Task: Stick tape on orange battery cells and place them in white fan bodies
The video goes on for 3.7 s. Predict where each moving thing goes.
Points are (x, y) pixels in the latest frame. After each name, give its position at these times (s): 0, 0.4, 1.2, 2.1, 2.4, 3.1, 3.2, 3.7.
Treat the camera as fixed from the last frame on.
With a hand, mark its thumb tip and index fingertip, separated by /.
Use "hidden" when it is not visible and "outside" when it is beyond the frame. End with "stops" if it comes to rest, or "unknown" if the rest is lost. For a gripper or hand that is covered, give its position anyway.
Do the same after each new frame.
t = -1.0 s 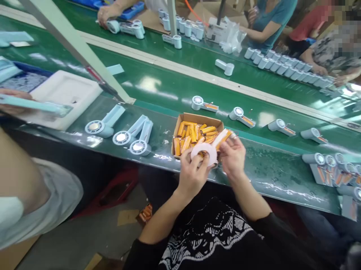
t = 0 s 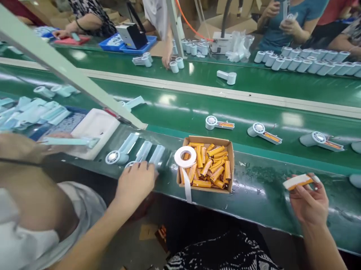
white tape roll: (185, 156) (185, 156) (185, 156) (183, 170) (180, 175) (195, 169) (195, 170) (201, 167)
orange battery cell: (299, 181) (252, 125) (197, 121) (197, 148) stops
orange battery cell: hidden hidden hidden hidden (213, 154) (212, 169) (212, 173) (212, 174)
white fan body: (155, 160) (190, 118) (193, 120) (189, 143) stops
left hand: (152, 168)/(150, 167) (181, 124)/(187, 120) (193, 117)/(195, 117) (177, 186)/(187, 180) (177, 189)/(185, 182) (186, 184)/(198, 175) (188, 184)/(197, 176) (192, 183)/(203, 174)
right hand: (292, 183)/(306, 173) (252, 129)/(258, 116) (197, 125)/(196, 121) (191, 229)/(194, 219) (211, 160)/(210, 155) unknown

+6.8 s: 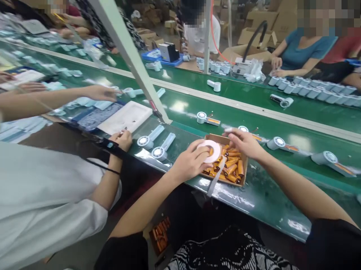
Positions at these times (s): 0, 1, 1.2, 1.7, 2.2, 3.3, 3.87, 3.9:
white tape roll: (209, 151) (197, 167) (199, 168) (214, 174) (220, 171) (221, 161) stops
orange battery cell: hidden hidden (222, 160) (236, 166) (241, 165) (289, 157) (223, 111) (220, 112)
white fan body: (159, 94) (159, 94) (159, 94) (159, 94) (159, 94) (173, 99) (206, 119) (207, 119)
left hand: (213, 165)/(212, 155) (191, 177)/(200, 172) (193, 177)/(204, 173) (207, 181)/(220, 179) (218, 179)/(227, 173) (179, 99)/(172, 99) (202, 123)/(203, 123) (203, 122)/(203, 123)
right hand: (224, 137)/(219, 134) (212, 155)/(214, 151) (218, 164)/(220, 155) (233, 171)/(237, 170) (234, 171)/(235, 156) (289, 165)/(295, 160) (222, 116)/(223, 108) (219, 117)/(219, 110)

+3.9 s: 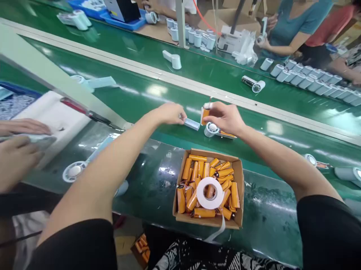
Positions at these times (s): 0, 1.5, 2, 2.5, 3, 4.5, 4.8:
white tape roll: (210, 193) (194, 215) (170, 221) (181, 220) (195, 225) (201, 180) (201, 180)
orange battery cell: (205, 116) (210, 148) stops
orange battery cell: hidden hidden (189, 221) outside outside (215, 125) (188, 121)
white fan body: (187, 121) (200, 143) stops
white fan body: (122, 186) (122, 186) (122, 186) (122, 186) (122, 186) hidden (183, 123)
left hand: (182, 123)/(183, 124) (188, 227)/(195, 229) (164, 228)/(174, 229) (174, 225)/(190, 222) (190, 231)/(205, 224) unknown
right hand: (204, 121)/(204, 110) outside (194, 193)/(190, 185) (209, 219)/(202, 200) (214, 225)/(218, 213) (213, 131)/(215, 113) (191, 122)/(189, 113)

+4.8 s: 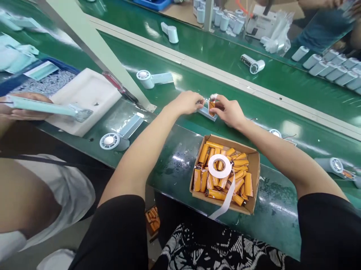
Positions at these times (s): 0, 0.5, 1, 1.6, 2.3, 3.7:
white tape roll: (219, 166) (219, 166) (223, 167) (176, 189) (184, 183) (232, 166)
orange battery cell: (213, 106) (215, 113) (218, 120) hidden hidden hidden
orange battery cell: hidden hidden hidden hidden (206, 154) (248, 193)
white fan body: (203, 110) (203, 100) (209, 117) hidden hidden hidden
left hand: (200, 106)/(201, 107) (218, 113)/(219, 111) (220, 171)/(220, 163) (178, 197)/(186, 194) (182, 196)/(190, 191) (224, 186)/(234, 173)
right hand: (211, 110)/(210, 100) (209, 114)/(210, 112) unknown

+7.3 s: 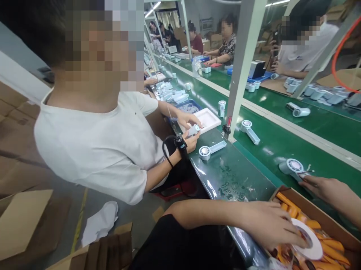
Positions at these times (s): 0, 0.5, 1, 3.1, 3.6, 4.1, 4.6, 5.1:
white tape roll: (305, 240) (294, 245) (239, 224) (295, 233) (296, 236) stops
orange battery cell: (309, 182) (318, 192) stops
orange battery cell: hidden hidden outside hidden hidden (343, 185) (295, 174) (359, 222)
white fan body: (249, 131) (249, 131) (249, 131) (249, 131) (268, 149) (281, 166) (285, 168) (343, 207)
left hand: (283, 243)/(303, 246) outside (247, 254)/(257, 252) outside/(305, 245) (267, 152)/(268, 152) (278, 165)/(276, 164) (290, 160)/(287, 158) (290, 248)/(292, 240)
right hand: (301, 183)/(301, 182) outside outside/(292, 266) outside outside (320, 179)/(321, 167) (285, 174)/(286, 170) outside/(352, 243)

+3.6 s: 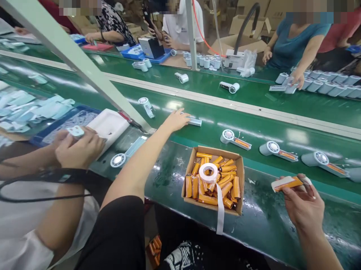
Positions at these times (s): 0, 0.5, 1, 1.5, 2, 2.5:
white tape roll: (208, 172) (208, 172) (208, 172) (209, 172) (177, 187) (191, 203)
orange battery cell: (288, 183) (211, 125) (201, 131) (213, 145) stops
white fan body: (190, 120) (199, 129) (198, 130) (204, 141) stops
left hand: (186, 123)/(188, 123) (195, 130)/(196, 130) (201, 122)/(201, 121) (207, 182)/(209, 176) (174, 198)/(183, 195) (186, 212)/(197, 208)
right hand: (282, 187)/(294, 177) (210, 127)/(210, 118) (201, 134)/(203, 130) (232, 160)/(229, 155) outside (222, 186)/(216, 171)

